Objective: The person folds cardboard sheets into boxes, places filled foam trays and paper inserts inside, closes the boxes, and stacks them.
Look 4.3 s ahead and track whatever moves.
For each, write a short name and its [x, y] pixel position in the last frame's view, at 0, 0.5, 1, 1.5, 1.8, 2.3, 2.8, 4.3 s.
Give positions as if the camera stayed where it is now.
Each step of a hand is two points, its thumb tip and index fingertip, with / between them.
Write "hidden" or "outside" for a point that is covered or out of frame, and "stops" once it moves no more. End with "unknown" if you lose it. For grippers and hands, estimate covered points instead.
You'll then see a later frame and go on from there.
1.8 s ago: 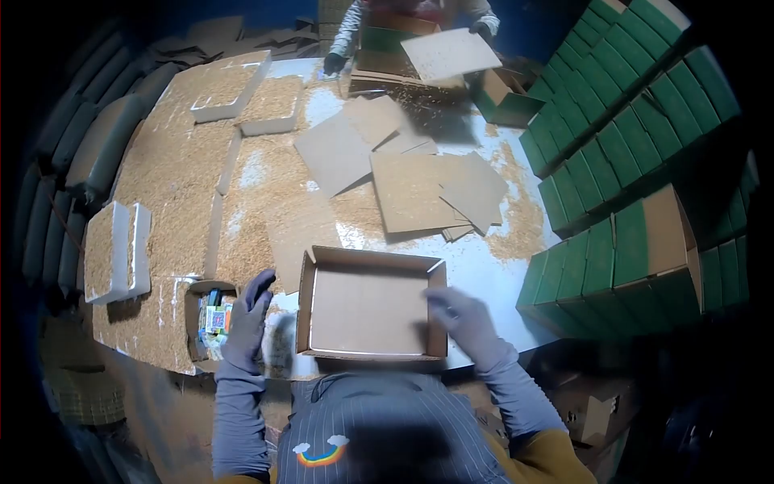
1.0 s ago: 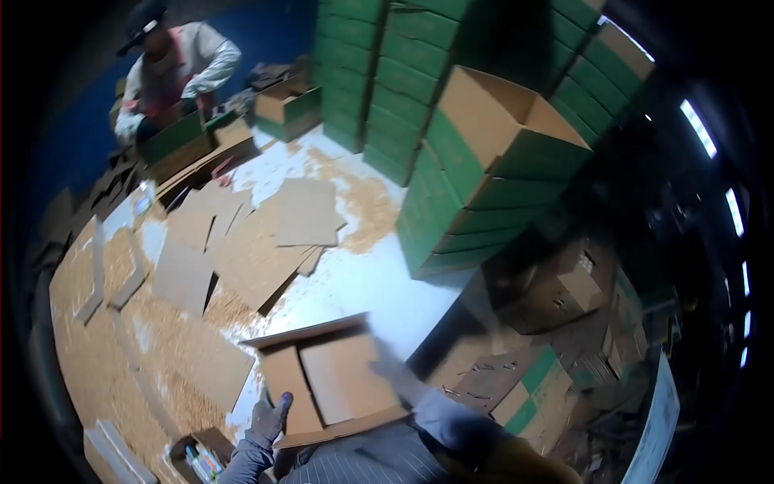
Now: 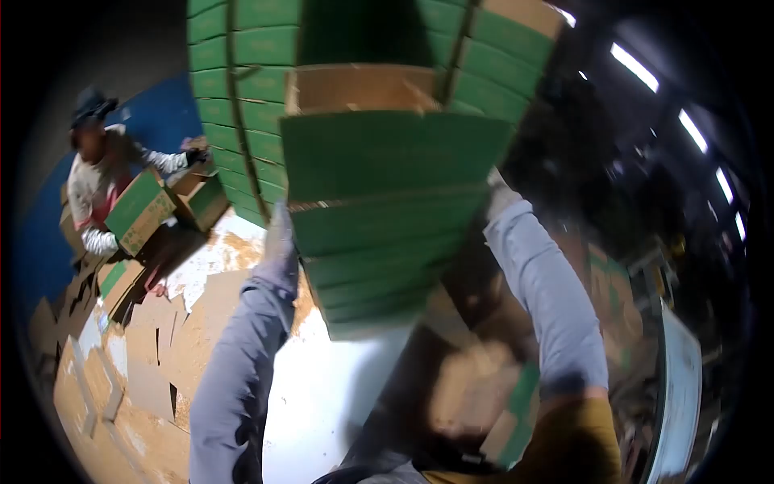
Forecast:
green and brown cardboard box: [389, 145] hidden hidden hidden hidden [376, 117] stops
bundle of flattened green and brown boxes: [484, 405] [484, 405] [526, 418] [538, 411] [540, 404] [266, 471] [224, 483] outside
left hand: [279, 208]/[294, 207] [392, 443]/[394, 438] [496, 429]/[474, 425] [520, 425]/[502, 418] [524, 422]/[502, 396] outside/[242, 481] outside outside/[188, 481]
right hand: [479, 144]/[458, 148] outside/[451, 480] [540, 441]/[542, 443] [554, 437]/[544, 442] [554, 442]/[539, 439] outside outside/[337, 471] outside

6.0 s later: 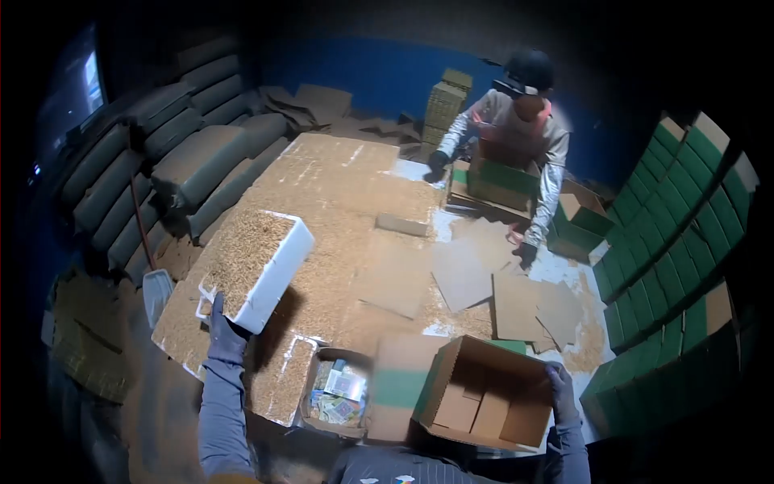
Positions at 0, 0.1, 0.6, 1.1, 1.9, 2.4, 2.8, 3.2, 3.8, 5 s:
green and brown cardboard box: [486, 393] [494, 389] [498, 388] [501, 387] [480, 390] [480, 390] [480, 390] [480, 390] [486, 393] [615, 473]
white foam tray filled with husks: [254, 269] [346, 279] [425, 345] [496, 396] [468, 395] [468, 395] [468, 395] [468, 395] hidden hidden
brown cardboard insert sheet: [559, 312] [559, 312] [559, 312] [559, 312] [542, 325] [583, 341] [561, 376] [525, 395] [458, 391] [583, 474]
small colorful paper packet: hidden hidden hidden hidden hidden [344, 385] [340, 368] hidden hidden hidden
left hand: [222, 292]/[237, 281] [290, 297]/[313, 286] unknown

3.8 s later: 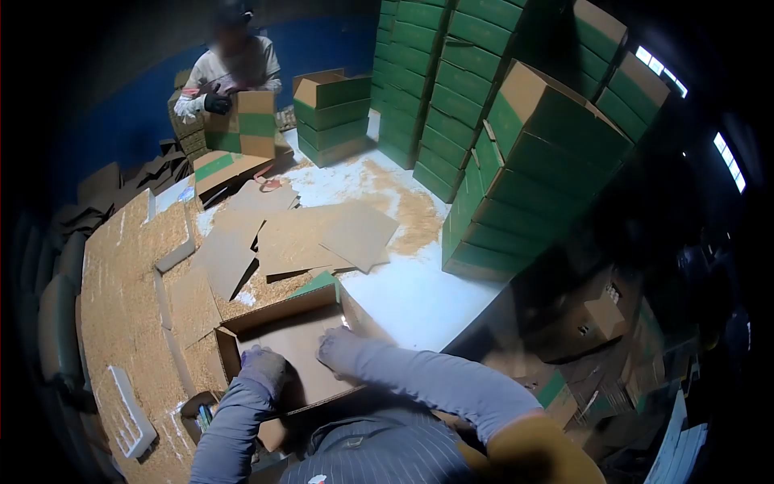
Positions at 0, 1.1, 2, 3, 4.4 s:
green and brown cardboard box: [302, 351] [527, 327] [571, 82] stops
brown cardboard insert sheet: [305, 357] [508, 333] hidden hidden hidden
left hand: [287, 378]/[278, 370] [378, 234]/[371, 219] [498, 136]/[477, 115] [249, 342]/[247, 320] unknown
right hand: [340, 369]/[335, 358] [549, 356]/[537, 348] [619, 154]/[614, 150] [328, 316]/[325, 287] unknown

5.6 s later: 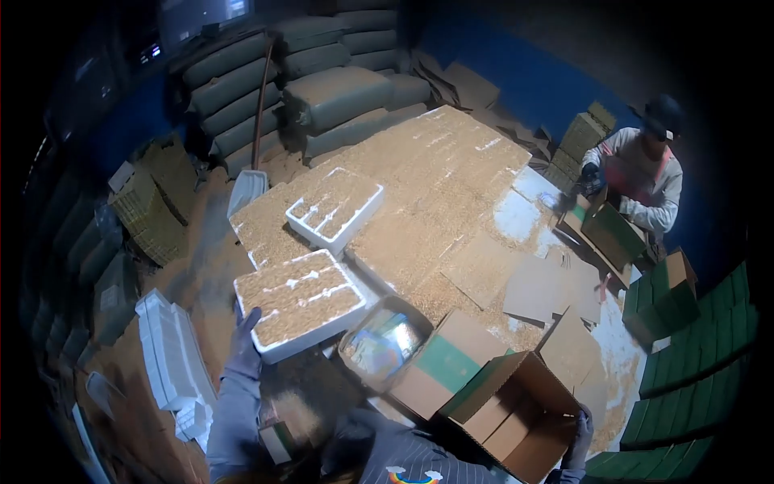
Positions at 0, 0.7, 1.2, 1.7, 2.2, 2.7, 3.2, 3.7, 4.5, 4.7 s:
green and brown cardboard box: [514, 417] [509, 440] [542, 415] [515, 416] [515, 416] [515, 416] [515, 416] [507, 415] hidden hidden
white foam tray filled with husks: [300, 302] [569, 391] [509, 416] [510, 422] [510, 422] [510, 422] hidden hidden hidden hidden
brown cardboard insert sheet: [603, 408] [603, 408] [603, 408] [587, 407] [639, 393] [559, 404] [518, 420] [507, 420] hidden hidden
left hand: [262, 310]/[255, 290] [547, 374]/[542, 361] [494, 392]/[483, 368] [493, 402]/[504, 381] [380, 358]/[377, 344] [492, 397]/[501, 382] [488, 422]/[492, 414] [476, 395]/[462, 365] unknown
right hand: [582, 412]/[577, 405] [578, 403]/[580, 392] [583, 399]/[571, 395] [561, 437]/[576, 428] [638, 447]/[648, 439] [579, 457]/[587, 444] [526, 441]/[526, 441] [537, 434]/[536, 421] unknown

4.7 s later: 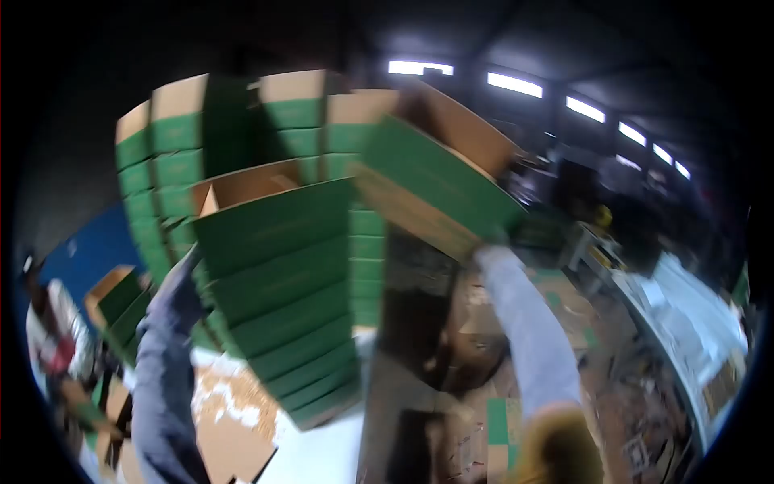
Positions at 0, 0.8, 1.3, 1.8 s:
green and brown cardboard box: [438, 169] [315, 151] [254, 148] [254, 148]
left hand: [193, 261]/[203, 255] outside outside unknown
right hand: [505, 179]/[479, 174] [347, 416]/[343, 411] outside outside

